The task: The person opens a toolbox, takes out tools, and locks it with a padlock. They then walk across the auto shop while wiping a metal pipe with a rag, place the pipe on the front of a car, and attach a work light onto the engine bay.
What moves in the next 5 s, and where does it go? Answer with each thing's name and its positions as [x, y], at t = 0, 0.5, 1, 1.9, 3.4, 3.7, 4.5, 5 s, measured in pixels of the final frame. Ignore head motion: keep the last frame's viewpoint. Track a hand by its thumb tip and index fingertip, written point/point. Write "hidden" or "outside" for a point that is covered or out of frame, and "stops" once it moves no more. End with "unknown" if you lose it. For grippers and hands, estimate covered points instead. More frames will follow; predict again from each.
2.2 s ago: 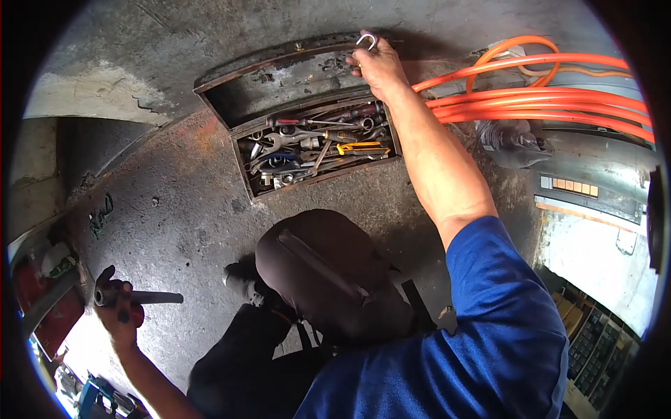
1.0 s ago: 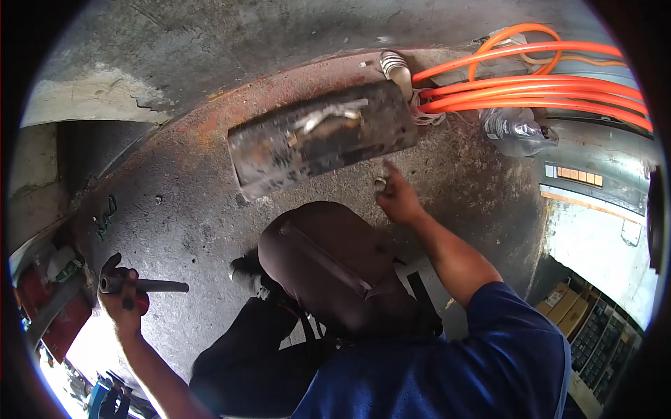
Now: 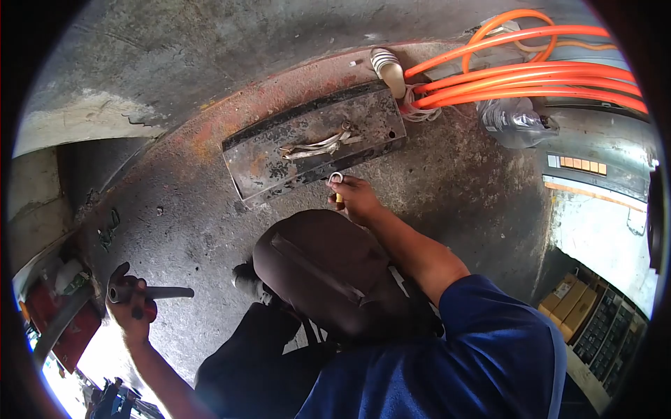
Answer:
brass padlock: [339, 190] [333, 194] [326, 196] hidden hidden hidden hidden hidden
silver metal pipe: [153, 292] [153, 293] [148, 303] [107, 308] hidden hidden hidden outside
pink and green rag: [150, 310] [150, 310] hidden hidden hidden hidden hidden outside
left hand: [140, 279]/[126, 263] [141, 280]/[128, 263] [142, 290]/[133, 274] [122, 321]/[113, 308] unknown
right hand: [334, 181]/[331, 182] [338, 175]/[338, 174] [322, 199]/[321, 187] [336, 189]/[339, 188] unknown

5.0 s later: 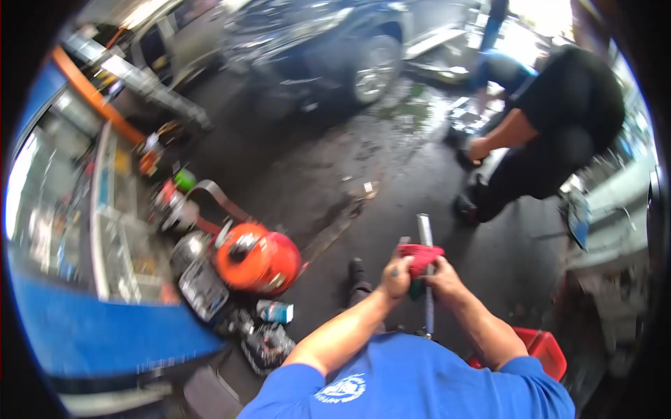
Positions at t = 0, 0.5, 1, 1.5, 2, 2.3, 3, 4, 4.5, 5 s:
silver metal pipe: [429, 275] [376, 165] [357, 107] [305, 77] [244, 83] [223, 76] [180, 78] [194, 51] [201, 38] [217, 26]
pink and green rag: [420, 262] [388, 158] [350, 103] [285, 71] [228, 84] [208, 80] [180, 77] [189, 57] [197, 36] [215, 21]
left hand: [407, 256]/[421, 248] [365, 153]/[388, 160] [351, 99]/[355, 100] [278, 66]/[283, 67] [225, 81]/[226, 82] [205, 78]/[206, 81] [180, 77]/[177, 76] [188, 57]/[189, 57] [198, 34]/[198, 34] [216, 20]/[216, 20]
right hand: [420, 277]/[424, 254] [376, 169]/[372, 152] [360, 109]/[355, 101] [316, 81]/[314, 85] [258, 81]/[258, 82] [237, 71]/[237, 76] [188, 77]/[187, 78] [201, 43]/[203, 44] [204, 42]/[207, 42] [216, 32]/[217, 33]

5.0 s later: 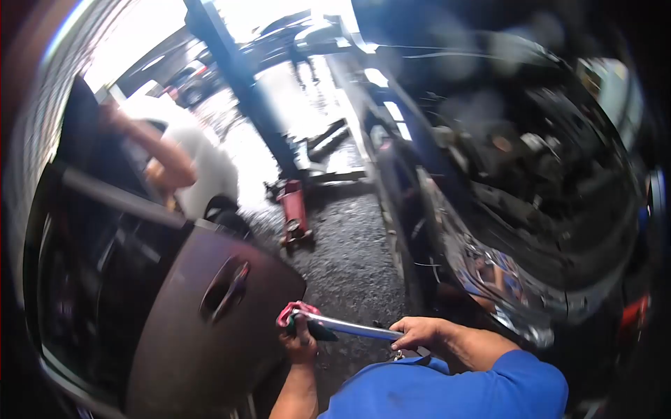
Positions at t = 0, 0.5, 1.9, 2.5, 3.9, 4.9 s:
silver metal pipe: [354, 329] [398, 349] [588, 388] hidden hidden [639, 150]
pink and green rag: [304, 319] [364, 308] [605, 358] hidden hidden [636, 143]
left hand: [304, 313]/[299, 309] [351, 287]/[361, 296] [617, 345]/[612, 346] unknown
right hand: [392, 348]/[395, 345] [422, 392]/[427, 383] [568, 415]/[567, 412] unknown

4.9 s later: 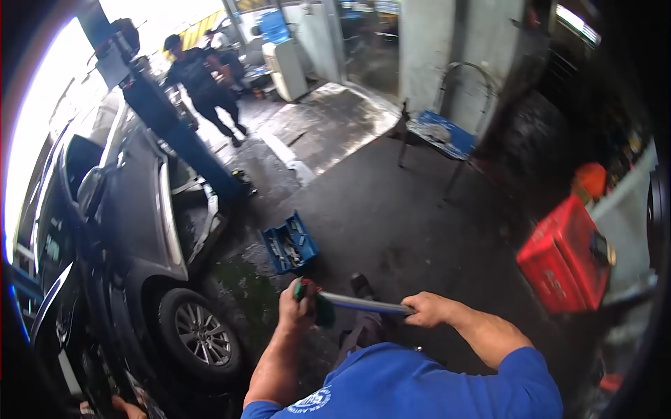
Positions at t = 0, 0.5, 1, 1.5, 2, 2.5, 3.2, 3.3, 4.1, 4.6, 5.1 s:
silver metal pipe: [360, 304] [341, 163] [328, 90] [316, 77] [267, 74] [210, 74] [179, 80] [176, 82] [165, 84] [152, 92] [145, 98]
pink and green rag: [315, 301] [302, 166] [289, 76] [266, 73] [231, 70] [200, 76] [172, 82] [169, 83] [160, 84] [153, 89] [144, 96]
left hand: [311, 285]/[313, 284] [312, 155]/[305, 162] [268, 77]/[280, 69] [253, 74]/[262, 68] [224, 71]/[228, 70] [197, 75]/[199, 76] [169, 82]/[172, 81] [166, 84]/[169, 83] [158, 85]/[160, 84] [153, 89]/[153, 89] [143, 96]/[144, 96]
right hand: [407, 321]/[406, 312] [377, 168]/[381, 165] [344, 89]/[349, 90] [324, 75]/[330, 76] [274, 70]/[278, 70] [219, 73]/[221, 74] [185, 79]/[187, 80] [181, 80]/[183, 82] [169, 84]/[171, 84] [157, 90]/[156, 92] [149, 96]/[149, 98]

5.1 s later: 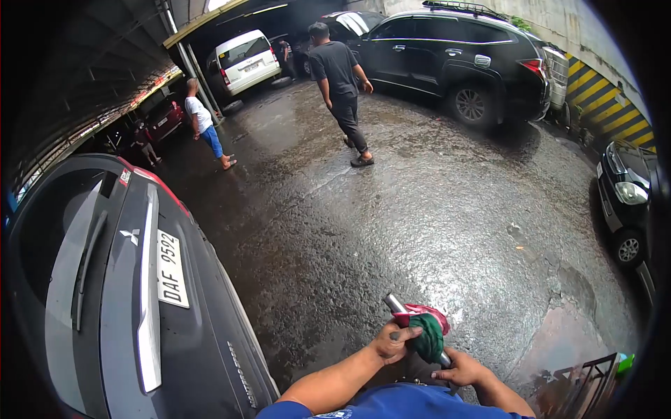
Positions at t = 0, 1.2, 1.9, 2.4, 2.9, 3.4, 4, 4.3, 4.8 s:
silver metal pipe: [419, 331] [274, 125] [254, 113] [267, 114] [259, 113] [270, 87] [272, 73] [279, 66] [284, 63]
pink and green rag: [425, 329] [280, 123] [257, 112] [266, 115] [269, 99] [271, 87] [272, 71] [279, 64] [283, 62]
left hand: [422, 332]/[432, 323] [280, 122]/[282, 122] [258, 111]/[258, 113] [267, 113]/[266, 116] [262, 112]/[262, 114] [271, 87]/[271, 87] [271, 71]/[273, 71] [278, 63]/[280, 64] [283, 61]/[284, 62]
right hand: [432, 376]/[438, 349] [301, 134]/[303, 133] [288, 116]/[291, 116] [308, 115]/[311, 117] [285, 90]/[288, 92] [297, 93]/[298, 94] [277, 73]/[277, 73] [281, 68]/[282, 68] [286, 64]/[287, 64]

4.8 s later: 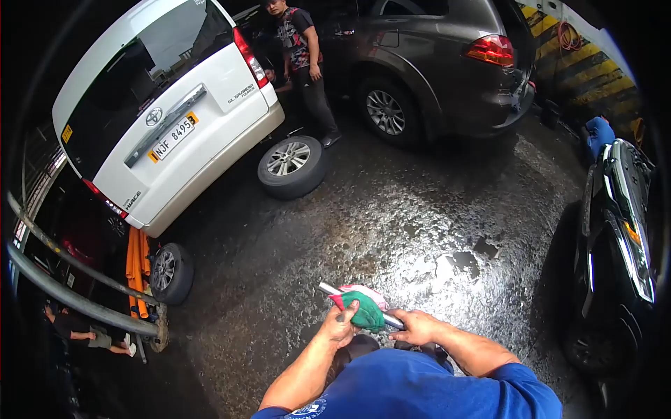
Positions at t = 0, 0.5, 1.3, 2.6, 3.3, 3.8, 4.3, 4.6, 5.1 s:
silver metal pipe: [363, 307] [310, 167] [310, 97] [291, 89] [308, 78] [291, 80] [286, 93] [280, 100] [266, 101]
pink and green rag: [362, 307] [320, 164] [306, 110] [296, 89] [296, 73] [297, 77] [273, 90] [268, 95] [253, 96]
left hand: [359, 300]/[366, 295] [320, 162]/[324, 160] [304, 109]/[302, 108] [297, 87]/[296, 87] [293, 70]/[293, 71] [295, 75]/[294, 75] [265, 89]/[267, 91] [262, 94]/[263, 95] [251, 95]/[251, 96]
right hand: [391, 337]/[389, 310] [330, 185]/[331, 182] [324, 99]/[328, 102] [308, 93]/[307, 92] [324, 85]/[326, 87] [308, 83]/[308, 84] [307, 93]/[306, 95] [300, 103]/[302, 104] [283, 105]/[284, 106]

